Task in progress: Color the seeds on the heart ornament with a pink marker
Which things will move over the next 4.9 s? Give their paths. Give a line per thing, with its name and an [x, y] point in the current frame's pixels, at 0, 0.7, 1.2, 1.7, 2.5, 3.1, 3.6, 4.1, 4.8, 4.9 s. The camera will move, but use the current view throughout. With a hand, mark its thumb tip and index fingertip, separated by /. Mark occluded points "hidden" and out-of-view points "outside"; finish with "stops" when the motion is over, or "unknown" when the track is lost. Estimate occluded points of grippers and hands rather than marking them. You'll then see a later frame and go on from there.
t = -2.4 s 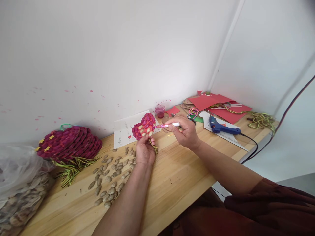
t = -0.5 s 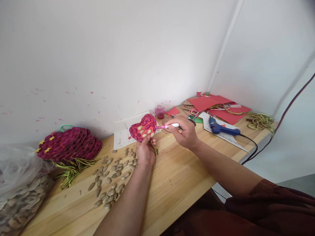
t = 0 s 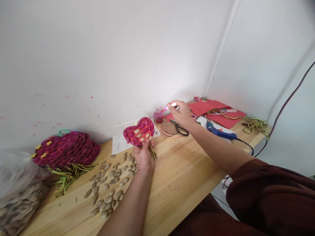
pink and white marker: [168, 107] [159, 109] [165, 106] [167, 127] [169, 125] [171, 124] [167, 129] [171, 125] [171, 126] [168, 129]
right hand: [167, 106]/[166, 108] [156, 110]/[158, 112] [164, 106]/[163, 108] [167, 125]/[164, 126] [168, 124]/[166, 125] [170, 121]/[168, 122] [168, 127]/[165, 127] [170, 124]/[168, 125] [170, 125]/[167, 126] [169, 126]/[166, 127]

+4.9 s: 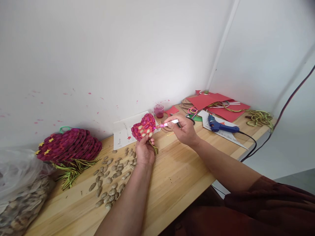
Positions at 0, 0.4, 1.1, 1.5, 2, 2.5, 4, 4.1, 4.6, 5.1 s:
pink and white marker: [168, 124] [169, 122] [171, 121] [172, 121] [173, 119] [172, 119] [171, 120] [171, 120] [171, 120] [168, 99]
right hand: [169, 121]/[167, 121] [170, 120]/[167, 121] [171, 118]/[169, 119] [171, 118]/[169, 119] [172, 117]/[170, 118] [171, 118]/[169, 119] [171, 117]/[169, 119] [170, 117]/[169, 118] [170, 118]/[169, 119] [166, 98]/[166, 100]

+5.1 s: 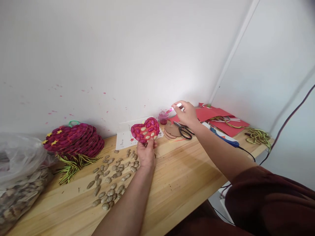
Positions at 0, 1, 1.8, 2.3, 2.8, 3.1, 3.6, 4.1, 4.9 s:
magenta seed heart ornament: [145, 130] [148, 130] [155, 131] [156, 132] stops
pink and white marker: [174, 108] [168, 110] [166, 127] [167, 128] [168, 127] [169, 127] [168, 128] [170, 126] [167, 130]
left hand: [154, 136]/[148, 138] [156, 136]/[150, 137] [161, 138]/[155, 135] [162, 138]/[155, 135] [162, 139]/[156, 136] [161, 139]/[156, 136] [161, 140]/[157, 136] [161, 140]/[157, 138] [160, 140]/[157, 140]
right hand: [173, 106]/[172, 108] [167, 109]/[167, 111] [166, 126]/[163, 126] [166, 126]/[164, 127] [167, 126]/[164, 127] [167, 126]/[165, 126] [167, 126]/[165, 126] [170, 124]/[167, 125] [165, 130]/[162, 130]

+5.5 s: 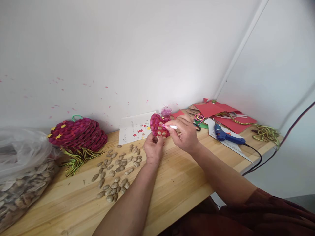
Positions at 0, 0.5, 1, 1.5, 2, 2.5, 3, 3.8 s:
right hand: [167, 126]/[165, 126] [170, 123]/[168, 124] [171, 121]/[169, 122] [170, 122]/[168, 123] [169, 124]/[166, 125] [171, 122]/[169, 123] stops

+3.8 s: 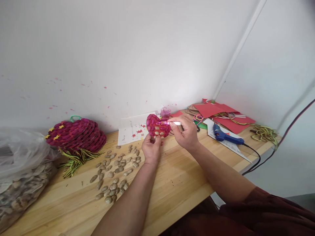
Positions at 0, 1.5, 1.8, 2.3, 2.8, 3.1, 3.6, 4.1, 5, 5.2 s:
pink and white marker: [170, 123] [169, 124] [169, 124] [169, 124] [168, 125] [168, 126] [168, 126] [167, 126] [166, 129] [166, 129]
right hand: [170, 122]/[168, 123] [169, 123]/[167, 124] [169, 123]/[167, 123] [169, 123]/[166, 124] [168, 124]/[165, 125] [167, 125]/[165, 125] [167, 125]/[165, 126] [167, 125]/[165, 126] [165, 129]/[162, 130] [164, 129]/[161, 129]

